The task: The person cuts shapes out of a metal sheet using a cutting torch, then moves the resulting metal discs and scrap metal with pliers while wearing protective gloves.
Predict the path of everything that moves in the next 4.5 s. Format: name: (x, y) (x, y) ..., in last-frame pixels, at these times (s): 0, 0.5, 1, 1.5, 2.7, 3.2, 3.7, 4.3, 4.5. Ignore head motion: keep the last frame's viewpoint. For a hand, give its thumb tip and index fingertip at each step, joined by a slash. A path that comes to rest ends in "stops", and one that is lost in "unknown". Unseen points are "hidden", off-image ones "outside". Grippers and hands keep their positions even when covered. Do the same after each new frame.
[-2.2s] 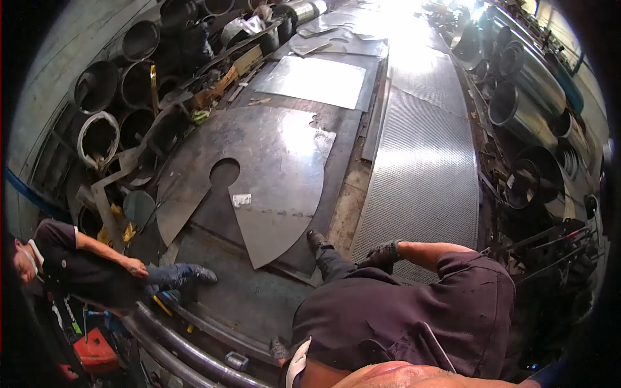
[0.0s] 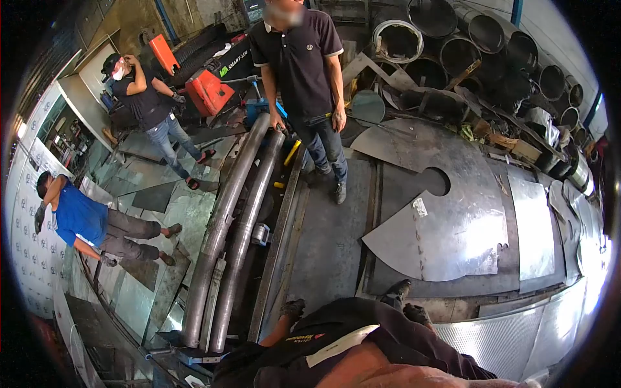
left hand: (303, 301)/(303, 303) (304, 290)/(304, 294) (315, 285)/(313, 289) (358, 258)/(356, 263) (388, 228)/(385, 236) (385, 239)/(381, 248) (388, 245)/(383, 253) (397, 238)/(391, 245) (395, 240)/(390, 248)
right hand: (406, 306)/(404, 308) (417, 301)/(413, 307) (421, 298)/(423, 299) (454, 250)/(452, 255) (465, 253)/(462, 257) (458, 252)/(456, 249) (462, 248)/(460, 249) (466, 249)/(462, 254) (467, 245)/(464, 250)

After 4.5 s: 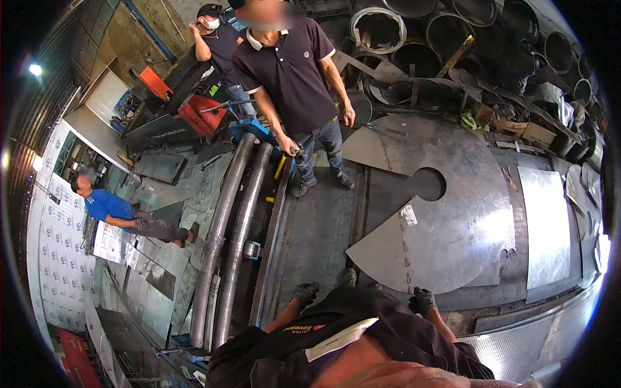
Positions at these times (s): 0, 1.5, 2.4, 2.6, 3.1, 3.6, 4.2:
left hand: (318, 282)/(318, 287) (320, 275)/(319, 276) (278, 261)/(278, 265) (279, 254)/(280, 259) (286, 258)/(288, 261) (311, 248)/(309, 255) (385, 256)/(381, 259)
right hand: (417, 287)/(414, 290) (418, 299)/(412, 306) (363, 301)/(362, 305) (358, 302)/(357, 306) (353, 310)/(355, 314) (377, 331)/(374, 332) unknown

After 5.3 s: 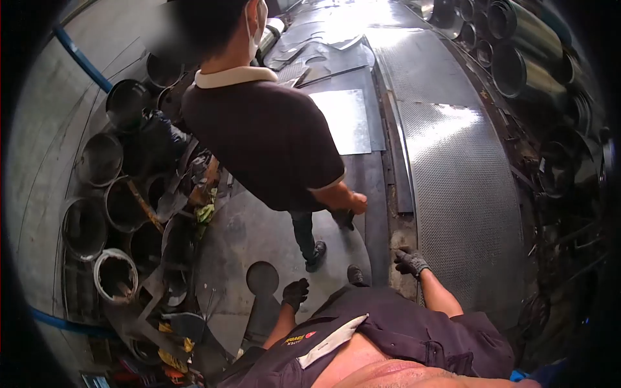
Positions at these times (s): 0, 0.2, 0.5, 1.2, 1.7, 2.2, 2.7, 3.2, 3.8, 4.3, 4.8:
left hand: (303, 281)/(308, 284) (303, 283)/(305, 287) (305, 278)/(301, 278) (328, 162)/(325, 166) (332, 195)/(330, 202) (286, 100)/(287, 104) (308, 111)/(313, 114) (299, 91)/(302, 93) (299, 29)/(299, 31) (316, 32)/(318, 33) (325, 35)/(326, 38)
right hand: (398, 251)/(398, 250) (402, 245)/(402, 247) (416, 259)/(414, 264) (430, 157)/(429, 162) (394, 128)/(396, 133) (368, 81)/(369, 86) (379, 90)/(383, 95) (359, 34)/(360, 37) (364, 32)/(366, 36) (354, 23)/(357, 26) (341, 14)/(342, 16)

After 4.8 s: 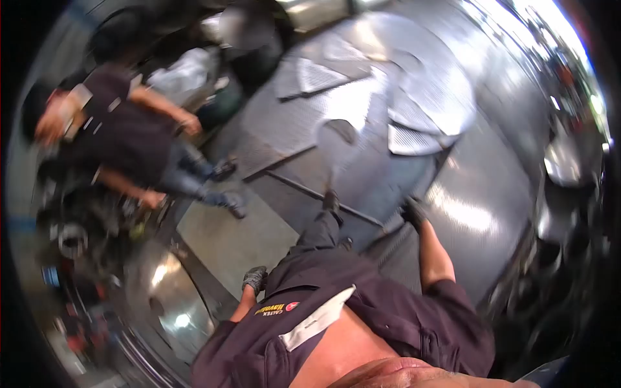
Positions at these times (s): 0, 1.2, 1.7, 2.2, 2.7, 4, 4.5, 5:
perforated steel disc with keyhole cutout: (427, 73) (427, 73) (427, 73) (427, 73) (434, 75) (441, 40) (418, 53) (423, 57)
left hand: (268, 270)/(267, 271) (336, 147)/(334, 152) (407, 90)/(403, 94) (408, 103)/(400, 102) (412, 95)/(408, 98) (409, 68)/(397, 73) (399, 92)/(392, 97) (401, 89)/(393, 95)
right hand: (404, 201)/(402, 201) (445, 160)/(440, 165) (452, 109)/(449, 114) (437, 121)/(434, 127) (443, 116)/(438, 119) (473, 110)/(463, 111) (459, 129)/(453, 135) (454, 135)/(457, 131)

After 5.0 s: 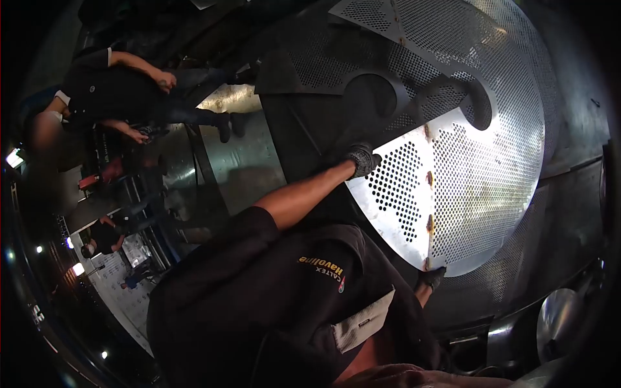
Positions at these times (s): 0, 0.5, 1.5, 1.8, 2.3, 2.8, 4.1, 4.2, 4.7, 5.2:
perforated steel disc with keyhole cutout: (475, 145) (495, 161) (492, 172) (508, 166) (496, 163) (480, 174) (475, 112) (474, 113) (483, 134) (472, 120)
left hand: (381, 161)/(366, 156) (387, 157)/(365, 148) (372, 156)/(356, 150) (408, 139)/(396, 122) (483, 140)/(478, 125) (482, 138)/(477, 123) (461, 110)/(451, 99) (459, 111)/(449, 100) stops
right hand: (428, 260)/(443, 258) (420, 262)/(426, 259) (409, 242)/(405, 228) (414, 242)/(406, 228) (406, 245)/(400, 235) (397, 248)/(388, 239) (413, 258)/(399, 260) (414, 257)/(401, 260) (417, 255)/(408, 258) (412, 259)/(410, 269)

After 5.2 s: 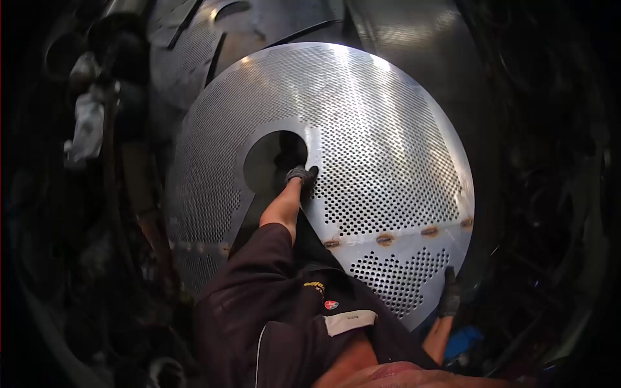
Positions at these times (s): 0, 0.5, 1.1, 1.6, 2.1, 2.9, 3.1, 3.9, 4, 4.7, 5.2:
perforated steel disc with keyhole cutout: (330, 160) (346, 193) (360, 203) (324, 186) (282, 180) (275, 187) (276, 204) (372, 253) (381, 261) (356, 237) (313, 206)
left hand: (317, 167)/(302, 168) (304, 186)/(300, 192) (302, 191)/(308, 199) (292, 187)/(284, 196) (276, 192)/(268, 199) (277, 205)/(264, 206) (281, 216)/(263, 210) (395, 303)/(394, 295) (399, 306)/(396, 301) (389, 308)/(386, 302) (390, 311)/(384, 305)
right hand: (448, 269)/(456, 268) (436, 278)/(442, 279) (437, 283)/(446, 278) (437, 276)/(452, 270) (425, 266)/(428, 261) (435, 258)/(437, 249) (436, 257)/(435, 254) (435, 247)/(425, 250) (436, 251)/(426, 252) (432, 180)/(424, 184) (435, 183)/(426, 186)

